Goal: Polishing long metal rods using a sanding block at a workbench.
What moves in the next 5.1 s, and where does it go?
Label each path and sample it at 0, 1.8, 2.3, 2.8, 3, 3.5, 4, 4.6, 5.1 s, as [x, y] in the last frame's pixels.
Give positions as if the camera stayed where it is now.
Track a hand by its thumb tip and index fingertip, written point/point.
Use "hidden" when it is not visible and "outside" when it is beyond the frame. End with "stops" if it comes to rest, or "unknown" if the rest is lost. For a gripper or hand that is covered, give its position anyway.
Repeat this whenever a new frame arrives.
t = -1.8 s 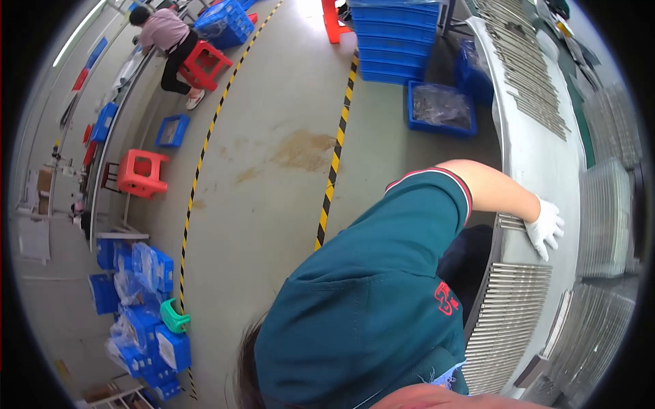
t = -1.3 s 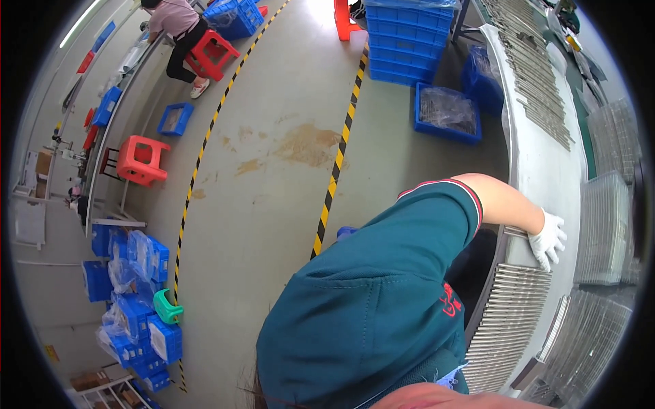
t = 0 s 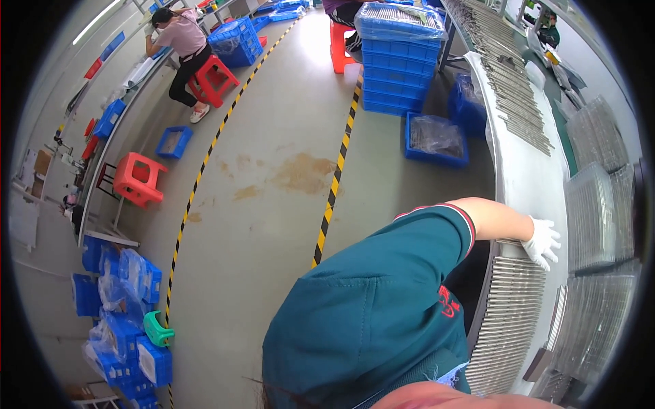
brown sanding block: hidden outside outside outside outside outside outside outside [523, 408]
row of long metal rods: [509, 315] [486, 323] [487, 327] [483, 326] [489, 326] [484, 326] [486, 321] stops
left hand: [542, 273]/[556, 262] [528, 312]/[544, 310] [532, 279]/[548, 274] [525, 297]/[546, 289] [537, 291]/[557, 280] [520, 325]/[539, 320] [522, 326]/[542, 322] [523, 324]/[547, 322] [509, 355]/[530, 356]
right hand: [533, 394]/[538, 405] [521, 408]/outside outside outside outside outside outside outside [523, 404]/outside

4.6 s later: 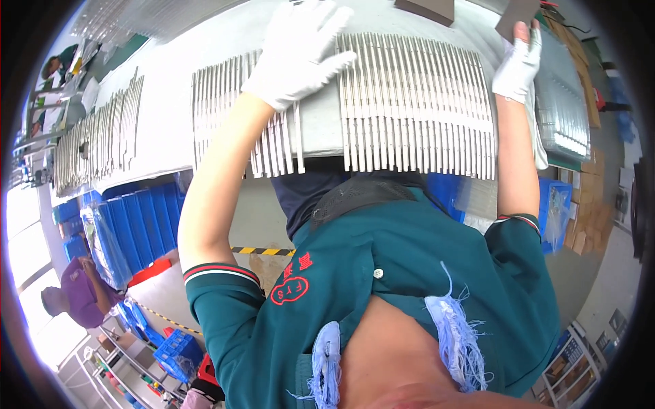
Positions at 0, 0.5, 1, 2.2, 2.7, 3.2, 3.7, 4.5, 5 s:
brown sanding block: [518, 16] [498, 19] [491, 16] [518, 39] [505, 35] [512, 41] [517, 46] stops
row of long metal rods: [358, 107] [357, 110] [350, 111] [354, 111] [353, 112] [350, 110] [339, 103] [331, 104] [355, 101]
left hand: [353, 59]/[345, 11] [406, 68]/[405, 25] [407, 74]/[406, 32] [423, 79]/[430, 45] [459, 87]/[467, 51] [396, 83]/[403, 39] [488, 103]/[492, 66] [469, 97]/[476, 68] [447, 100]/[453, 67]
right hand: [521, 24]/[530, 21] [493, 25]/[527, 11] [485, 25]/[522, 7] [509, 34]/[558, 28] [493, 29]/[543, 19] [500, 27]/[555, 27] [501, 31]/[563, 34] [504, 32]/[558, 30] [502, 30]/[562, 34]

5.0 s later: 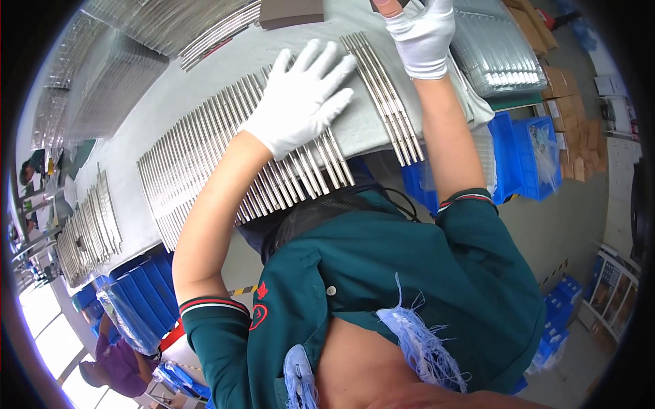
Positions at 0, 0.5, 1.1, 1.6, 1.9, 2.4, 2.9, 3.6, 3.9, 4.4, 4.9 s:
brown sanding block: [389, 4] outside outside outside outside outside outside outside outside outside outside
row of long metal rods: [261, 138] [256, 136] [238, 155] [237, 156] [239, 152] [238, 153] [235, 155] [234, 156] [235, 156] [231, 159] [237, 155]
left hand: [350, 97]/[349, 58] [370, 100]/[368, 63] [402, 175]/[395, 127] [365, 183]/[357, 130] [394, 188]/[391, 136] [393, 185]/[389, 133] [329, 195]/[307, 135] [320, 201]/[294, 146] [315, 201]/[292, 153] [274, 221]/[260, 203] [286, 194]/[275, 171]

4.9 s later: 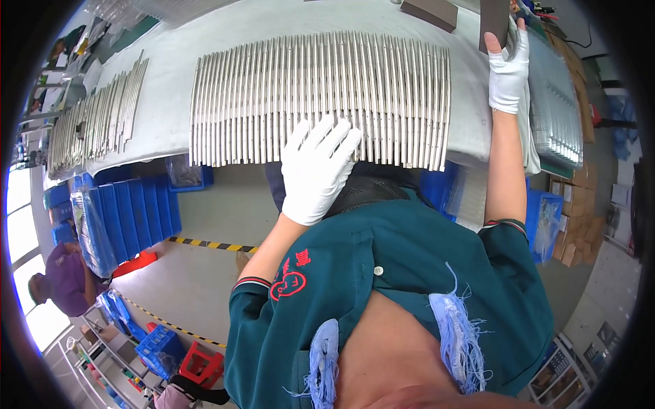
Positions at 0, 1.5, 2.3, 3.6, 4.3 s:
brown sanding block: [494, 22] [386, 87] [453, 98] [387, 94] [357, 92]
row of long metal rods: [320, 99] [308, 100] [318, 100] [318, 99] [295, 101]
left hand: [348, 159]/[355, 131] [367, 164]/[371, 141] [357, 155]/[356, 125] [227, 93]/[199, 87] [152, 96]/[178, 65]
right hand: [487, 33]/[518, 21] [409, 118]/[383, 96] [462, 130]/[450, 98] [407, 125]/[383, 105] [380, 124]/[351, 102]

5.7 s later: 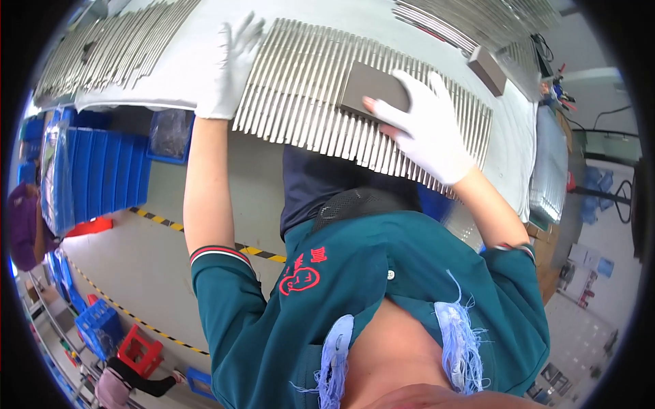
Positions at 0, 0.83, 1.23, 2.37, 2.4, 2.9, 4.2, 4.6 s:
brown sanding block: [375, 92] [462, 118] [506, 154] [496, 147] [505, 148] [504, 179] [464, 141] [497, 138]
row of long metal rods: [358, 97] [389, 115] [415, 125] [407, 127] [406, 128] [417, 130] [403, 127] [398, 120]
left hand: [204, 34]/[247, 15] [418, 152]/[423, 99] [430, 161]/[433, 97] [420, 176]/[418, 104] [419, 176]/[417, 103] [403, 171]/[427, 109] [413, 160]/[417, 105] [379, 117]/[371, 57]
right hand: [384, 126]/[365, 99] [460, 145]/[453, 120] [501, 179]/[505, 153] [491, 174]/[491, 150] [502, 177]/[504, 153] [502, 206]/[501, 183] [470, 169]/[459, 146] [494, 164]/[497, 138]

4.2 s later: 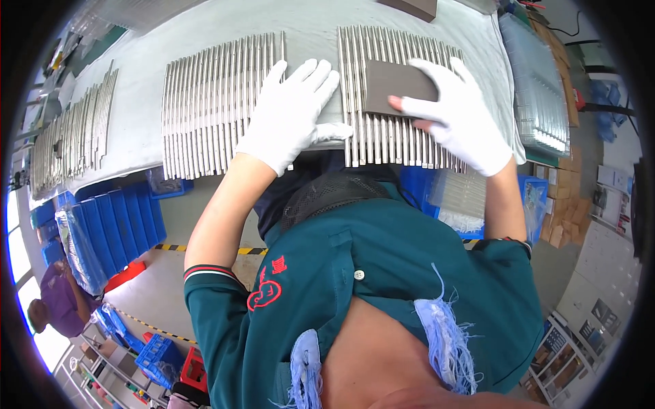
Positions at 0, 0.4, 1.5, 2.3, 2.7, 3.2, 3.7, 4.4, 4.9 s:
brown sanding block: [400, 89] [447, 68] [338, 83] [419, 86] [375, 87] [265, 84] [227, 92] [266, 92] [365, 97]
row of long metal rods: [322, 102] [314, 98] [303, 99] [305, 96] [310, 92] [308, 88] [296, 92] [280, 98] [273, 104]
left hand: [348, 132]/[331, 72] [289, 105]/[259, 50] [315, 135]/[268, 72] [211, 92]/[186, 64] [252, 73]/[236, 40] [159, 77]/[189, 47] [162, 79]/[188, 46] [164, 88]/[191, 40] [150, 114]/[169, 62]
right hand: [422, 118]/[392, 98] [456, 101]/[445, 70] [363, 116]/[332, 96] [433, 122]/[418, 85] [396, 120]/[370, 88] [293, 109]/[259, 95] [255, 111]/[221, 101] [289, 114]/[256, 97] [389, 129]/[357, 104]

